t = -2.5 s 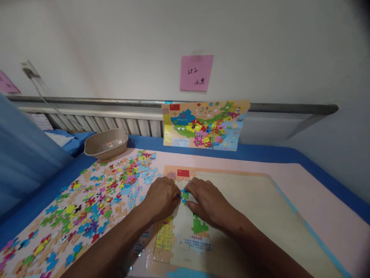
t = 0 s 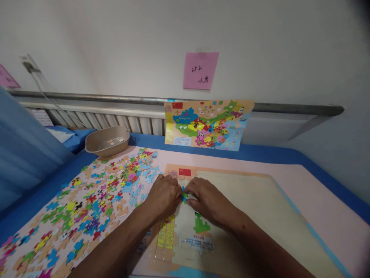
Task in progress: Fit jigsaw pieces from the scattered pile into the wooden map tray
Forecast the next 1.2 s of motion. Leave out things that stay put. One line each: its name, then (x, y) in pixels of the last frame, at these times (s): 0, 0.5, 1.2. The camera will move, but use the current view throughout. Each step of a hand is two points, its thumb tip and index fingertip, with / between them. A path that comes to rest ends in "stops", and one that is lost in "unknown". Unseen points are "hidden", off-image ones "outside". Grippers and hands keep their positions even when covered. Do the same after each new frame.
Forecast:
left hand: (178, 195)/(177, 199) (177, 194)/(177, 199) (166, 186)/(170, 190)

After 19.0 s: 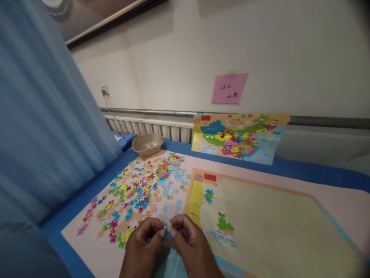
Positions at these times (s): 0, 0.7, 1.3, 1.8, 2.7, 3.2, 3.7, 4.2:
blue jigsaw piece with a tan tip: (167, 229) (173, 224) (172, 225) (173, 224) (174, 222) (193, 200) (191, 202) (177, 197)
purple jigsaw piece: hidden hidden hidden hidden (140, 202) (177, 210) (181, 210) hidden
left hand: (167, 227)/(164, 233) (167, 229)/(169, 224) (165, 230)/(170, 228) (156, 224)/(162, 222) (139, 202)/(142, 203) (166, 215)/(170, 217) (175, 213)/(176, 215) (172, 205)/(173, 205)
right hand: (169, 227)/(169, 228) (173, 217)/(175, 219) (173, 220)/(174, 221) (173, 220)/(176, 219) (173, 218)/(177, 217) (193, 196)/(194, 195) (192, 197)/(193, 198) (181, 194)/(178, 192)

